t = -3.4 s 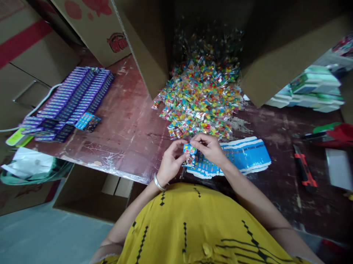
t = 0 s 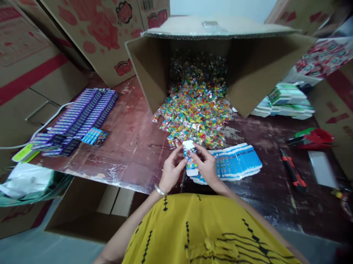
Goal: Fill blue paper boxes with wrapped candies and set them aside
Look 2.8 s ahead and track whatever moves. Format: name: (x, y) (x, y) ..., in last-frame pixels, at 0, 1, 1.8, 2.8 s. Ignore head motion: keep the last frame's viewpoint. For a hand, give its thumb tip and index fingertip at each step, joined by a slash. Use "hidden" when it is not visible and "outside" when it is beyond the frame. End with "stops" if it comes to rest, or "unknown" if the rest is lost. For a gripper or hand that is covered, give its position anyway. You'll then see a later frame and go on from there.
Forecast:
blue paper candy box with white flaps: (190, 156) (187, 178) (183, 174) (178, 157)
left hand: (188, 160)/(184, 147) (187, 169)/(180, 159) (185, 169)/(184, 160) (180, 164)/(179, 161)
right hand: (192, 155)/(193, 145) (188, 160)/(190, 161) (186, 164)/(187, 164) (194, 138)/(194, 135)

